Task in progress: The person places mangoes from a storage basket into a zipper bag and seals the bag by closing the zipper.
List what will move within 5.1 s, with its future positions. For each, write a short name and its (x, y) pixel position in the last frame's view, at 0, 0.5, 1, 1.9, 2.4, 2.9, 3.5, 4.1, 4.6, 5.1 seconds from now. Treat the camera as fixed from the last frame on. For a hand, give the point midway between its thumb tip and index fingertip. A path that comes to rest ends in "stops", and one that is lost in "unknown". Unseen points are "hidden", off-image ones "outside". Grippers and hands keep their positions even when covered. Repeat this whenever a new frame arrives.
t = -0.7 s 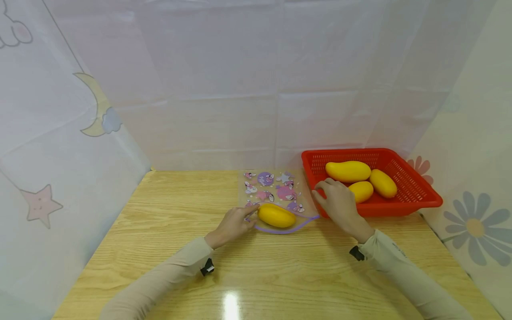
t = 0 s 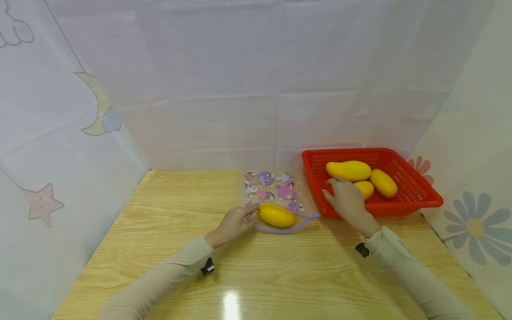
yellow mango: (361, 191) (361, 191) (361, 191) (361, 191) (358, 192) (360, 191) (362, 190) (364, 189) (369, 187) (370, 186)
right hand: (332, 189) (341, 186) (347, 185) (357, 190) (360, 194) (361, 194) (362, 188) (365, 187) (368, 186) (369, 184)

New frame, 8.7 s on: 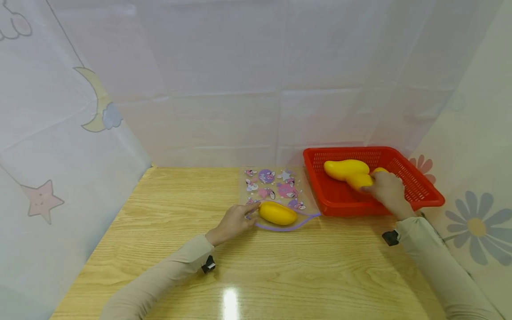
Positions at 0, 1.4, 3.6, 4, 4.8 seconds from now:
yellow mango: (362, 182) (350, 177) (323, 185) (317, 190) (308, 200)
right hand: (372, 183) (362, 179) (338, 186) (332, 191) (323, 201)

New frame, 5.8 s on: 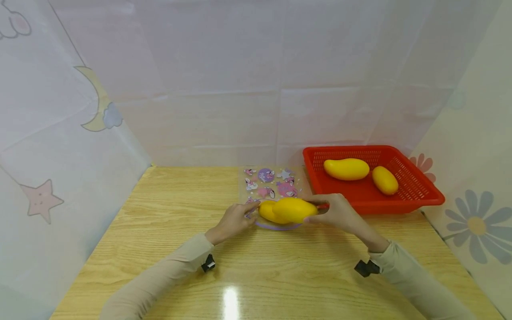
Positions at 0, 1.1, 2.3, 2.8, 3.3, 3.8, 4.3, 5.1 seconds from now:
yellow mango: (295, 211) (287, 219) (281, 218) (279, 214) stops
right hand: (309, 210) (300, 219) (293, 218) (290, 215) (288, 215) (288, 215) (287, 217) (290, 220)

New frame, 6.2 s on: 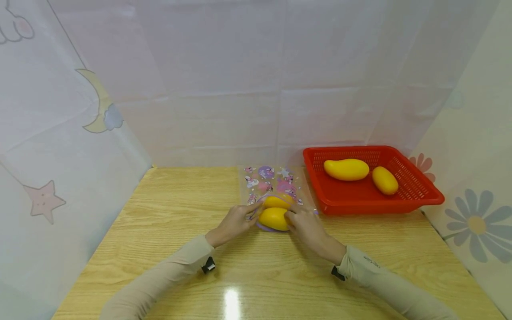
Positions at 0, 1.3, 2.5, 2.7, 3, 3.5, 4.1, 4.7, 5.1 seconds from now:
right hand: (293, 224) (295, 220) (302, 212) (303, 211) (305, 209) (310, 203) (319, 195) (329, 187) (335, 185)

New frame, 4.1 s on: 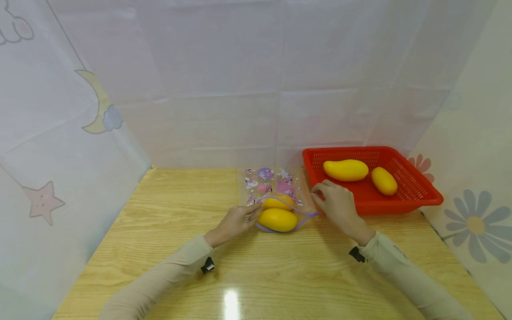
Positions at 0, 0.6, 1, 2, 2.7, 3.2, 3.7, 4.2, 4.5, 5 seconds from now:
right hand: (319, 196) (328, 188) (334, 186) (345, 182) (353, 181) (359, 182) (365, 180) (370, 180) (373, 179) (379, 177)

